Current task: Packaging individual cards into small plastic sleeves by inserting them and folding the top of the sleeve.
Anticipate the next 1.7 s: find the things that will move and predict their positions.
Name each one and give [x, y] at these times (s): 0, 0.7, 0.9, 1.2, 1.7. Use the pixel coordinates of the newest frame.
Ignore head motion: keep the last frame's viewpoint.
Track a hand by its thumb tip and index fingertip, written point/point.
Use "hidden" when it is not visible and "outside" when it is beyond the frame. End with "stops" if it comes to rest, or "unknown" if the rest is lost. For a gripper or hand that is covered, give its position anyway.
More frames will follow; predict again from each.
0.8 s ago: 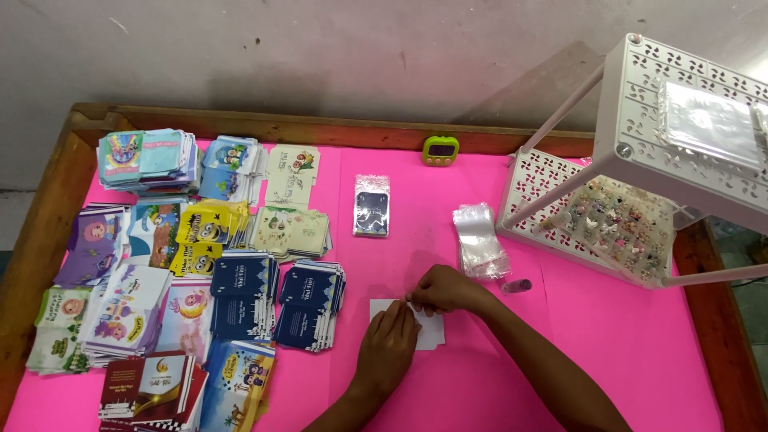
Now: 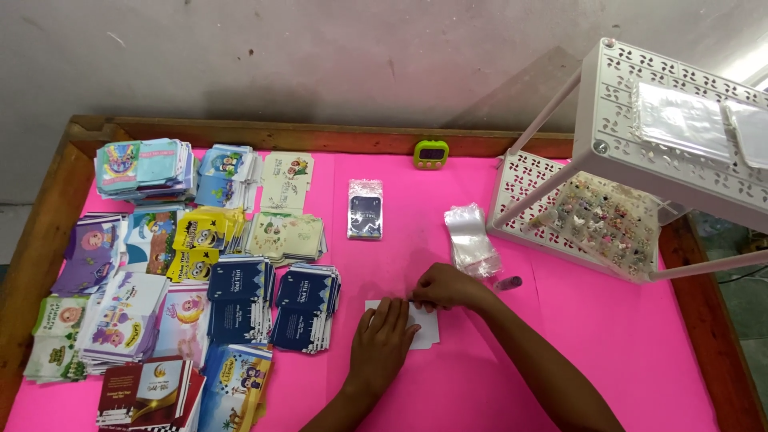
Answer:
left hand: [417, 325]/[405, 302] [422, 329]/[403, 303] [422, 330]/[403, 305] [419, 330]/[409, 302] [419, 330]/[398, 318]
right hand: [414, 295]/[421, 310] [435, 295]/[445, 310] [412, 302]/[419, 315] [431, 301]/[437, 314] [422, 314]/[433, 293]

